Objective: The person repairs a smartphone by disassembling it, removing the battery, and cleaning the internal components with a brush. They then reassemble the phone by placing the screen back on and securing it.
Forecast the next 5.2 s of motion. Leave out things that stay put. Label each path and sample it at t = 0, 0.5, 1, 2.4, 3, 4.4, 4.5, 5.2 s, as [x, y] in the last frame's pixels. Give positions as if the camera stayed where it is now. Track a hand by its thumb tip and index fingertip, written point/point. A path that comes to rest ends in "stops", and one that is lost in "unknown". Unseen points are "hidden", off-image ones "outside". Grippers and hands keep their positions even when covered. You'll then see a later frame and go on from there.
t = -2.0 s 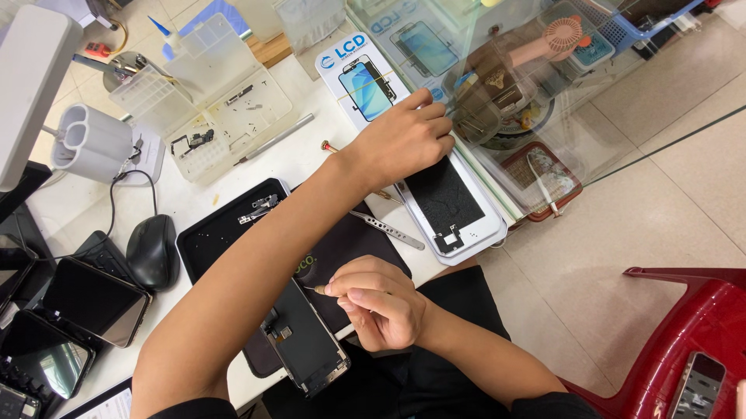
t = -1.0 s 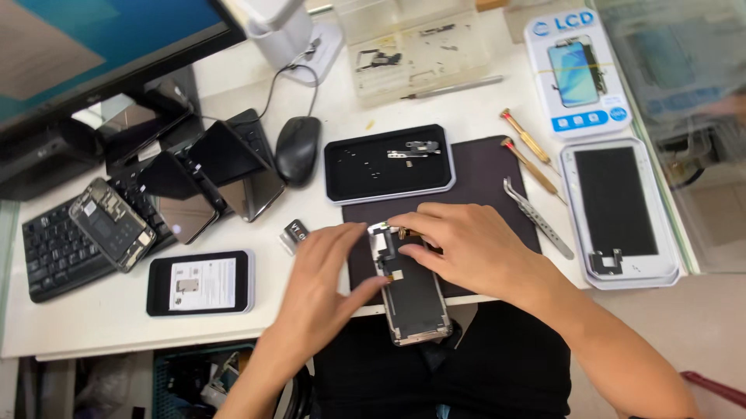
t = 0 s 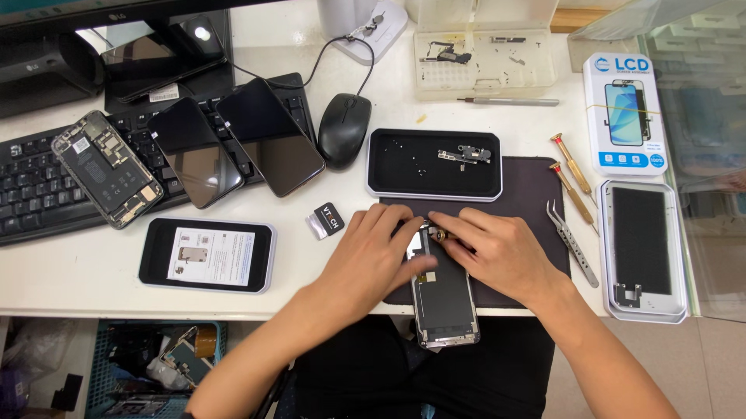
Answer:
gold precision screwdriver: [438, 234] [453, 235] [444, 230] [455, 230] [464, 239] [622, 285] [705, 290] [737, 250]
old phone screen assembly: [443, 289] [445, 285] [446, 286] [436, 283] [436, 284] [476, 276] [484, 278] [500, 285]
earpiece flex cable: [424, 241] [429, 237] [429, 238] [433, 234] [441, 240] [540, 246] [607, 239] [669, 213]
left hand: [427, 266]/[418, 220] [408, 228]/[413, 225] [407, 230]/[416, 223] [393, 256]/[413, 221] [394, 256]/[413, 224] [459, 267]/[471, 222] [460, 264]/[473, 225] [445, 260]/[456, 228]
right hand: [445, 241]/[434, 220] [451, 240]/[444, 217] [448, 237]/[444, 217] [446, 240]/[443, 217] [455, 250]/[458, 231] [577, 272]/[588, 266] [640, 264]/[656, 261] [708, 229]/[715, 230]

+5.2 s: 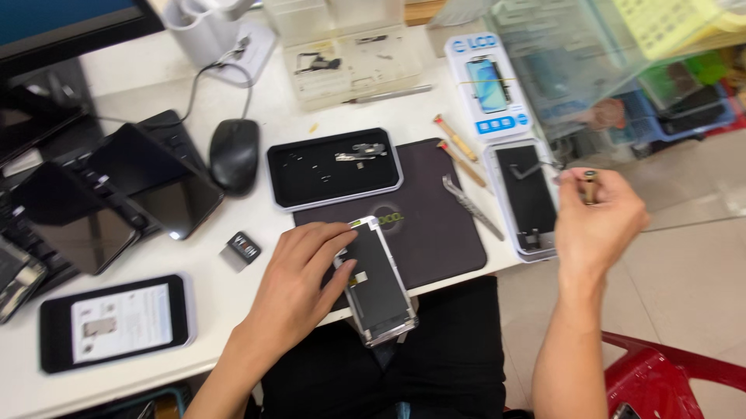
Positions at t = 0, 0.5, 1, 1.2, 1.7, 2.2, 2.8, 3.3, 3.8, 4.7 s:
gold precision screwdriver: [590, 186] [456, 299] [376, 291] [371, 303] [367, 279] [363, 258] [265, 229] [273, 239] stops
old phone screen assembly: [375, 282] [350, 298] [336, 291] [308, 316] outside outside outside outside stops
earpiece flex cable: [536, 169] [527, 191] stops
white LCD screen box: [487, 86] [487, 86] [487, 86] [487, 86] [487, 86] [487, 86] [487, 86] [487, 86] [468, 78] [471, 48]
left hand: [351, 266]/[351, 233] [322, 283]/[313, 247] [305, 334]/[293, 297] [314, 348]/[289, 297] [187, 393]/[168, 341] outside outside [260, 400]/[248, 343] [449, 360]/[459, 328] [513, 273]/[497, 227]
right hand: [567, 175]/[572, 174] [428, 301]/[460, 259] [346, 335]/[389, 258] [338, 351]/[372, 269] [282, 399]/[280, 311] [340, 274]/[353, 230] [272, 240]/[276, 231] [415, 112]/[437, 96] [440, 95]/[476, 73] [438, 50]/[475, 25]

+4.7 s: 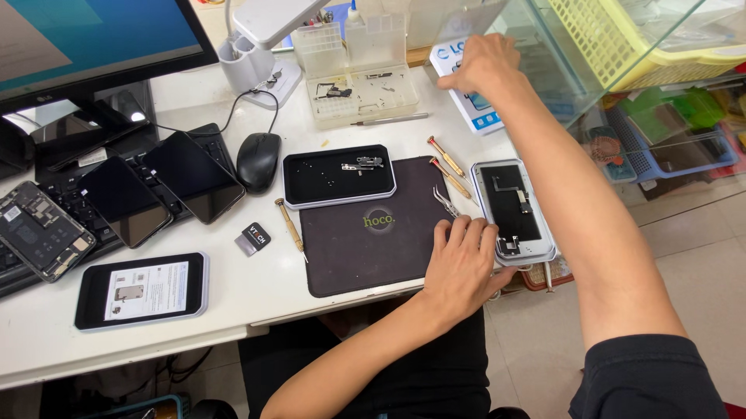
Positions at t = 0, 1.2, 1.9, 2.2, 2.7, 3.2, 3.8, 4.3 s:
white LCD screen box: [472, 87] [587, 308] [582, 339] [554, 333] [532, 327] [516, 326] [372, 373] [370, 398]
open box holding a white screen: [513, 211] [499, 180] [489, 141] [504, 144] stops
black tray with screws: [338, 176] [338, 176] [338, 176] [338, 176] [360, 173] [356, 157] [347, 162] [347, 162]
yellow rubber band: hidden hidden [595, 357] [571, 352] [549, 343] [532, 342] hidden hidden
left hand: [510, 273]/[492, 228] [490, 226]/[485, 210] [478, 182]/[477, 165] [448, 201]/[456, 149] [349, 211]/[343, 133] [347, 196]/[338, 121] [351, 391]/[358, 316] [340, 403]/[366, 353]
right hand: [444, 90]/[476, 71] [555, 321]/[582, 228] [564, 369]/[582, 289] [544, 368]/[559, 288] [523, 360]/[534, 283] [504, 362]/[510, 281] [376, 415]/[386, 336] [391, 417]/[398, 415]

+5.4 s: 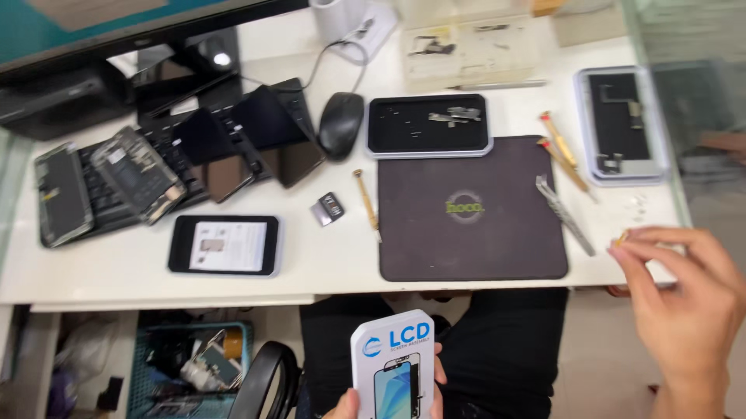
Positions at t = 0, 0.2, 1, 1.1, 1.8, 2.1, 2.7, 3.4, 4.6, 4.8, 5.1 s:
white LCD screen box: [395, 378] [413, 354] [432, 373] [431, 377] [428, 347] [446, 330] [439, 320] [436, 342] [432, 370] [433, 370] [326, 381]
yellow rubber band: [621, 239] [622, 213] [618, 220] stops
new replacement phone screen: hidden hidden hidden hidden [428, 350] [447, 335] [437, 322] [436, 345] [445, 387] [451, 389] [489, 356]
left hand: [350, 380]/[433, 337] [365, 340]/[441, 311] [437, 403]/[439, 354] [434, 397]/[434, 362] [401, 332]/[435, 332] [414, 312]/[416, 297] [408, 284]/[428, 262] [410, 298]/[428, 280] [405, 384]/[424, 362] [415, 382]/[428, 364] [317, 343]/[332, 312]
right hand: [612, 250]/[622, 248] [631, 223]/[643, 212] [446, 396]/[436, 352] [447, 396]/[434, 359] [515, 346]/[505, 322] [489, 323]/[479, 284] [466, 287]/[466, 252] [443, 284]/[466, 272] [438, 371]/[455, 357] [452, 382]/[461, 363] [537, 320]/[536, 294]

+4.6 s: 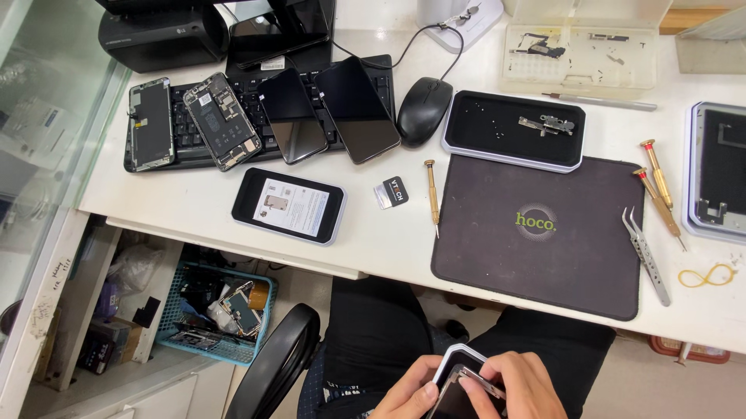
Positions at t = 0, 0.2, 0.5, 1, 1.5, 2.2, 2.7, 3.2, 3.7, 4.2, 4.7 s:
white LCD screen box: [460, 378] [460, 379] [359, 365] [283, 213] [294, 223] [449, 387] outside [644, 304] [649, 300] [662, 306] [702, 318]
new replacement phone screen: [469, 398] [473, 402] [519, 380] [543, 364] [532, 366] [602, 388] outside outside outside outside outside
box tray with instruction sheet: [288, 206] [288, 206] [288, 206] [288, 206] [301, 251] hidden hidden hidden hidden hidden hidden
left hand: [431, 384]/[452, 369] [441, 385]/[457, 371] [360, 323]/[377, 297] [306, 193]/[322, 174] [291, 263]/[315, 184] [431, 388]/[463, 352] outside [647, 318]/[654, 315] [640, 310]/[657, 314] [642, 297]/[681, 309] outside
right hand: [464, 381]/[485, 372] [475, 395]/[488, 379] [581, 356]/[584, 329] [603, 342]/[605, 322] [593, 344]/[593, 322] outside/[684, 390] outside outside outside outside outside

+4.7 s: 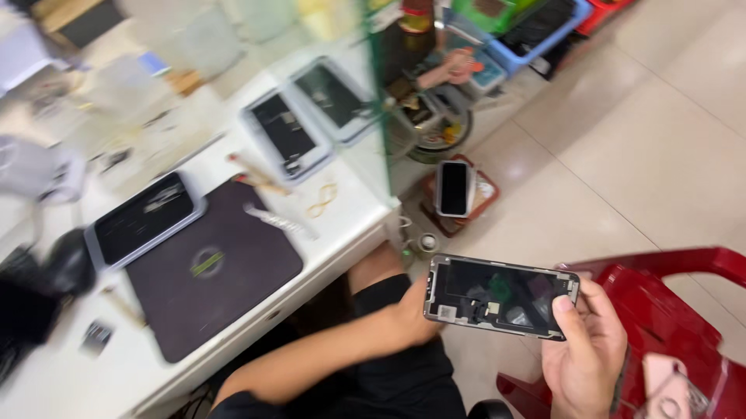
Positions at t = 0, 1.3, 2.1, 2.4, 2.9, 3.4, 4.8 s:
new replacement phone screen: [501, 298] hidden [284, 284] [149, 328] outside outside hidden
opened phone body with battery: hidden outside outside outside outside outside [410, 318]
left hand: [455, 307]/[467, 293] outside outside outside outside outside [361, 297]/[440, 282]

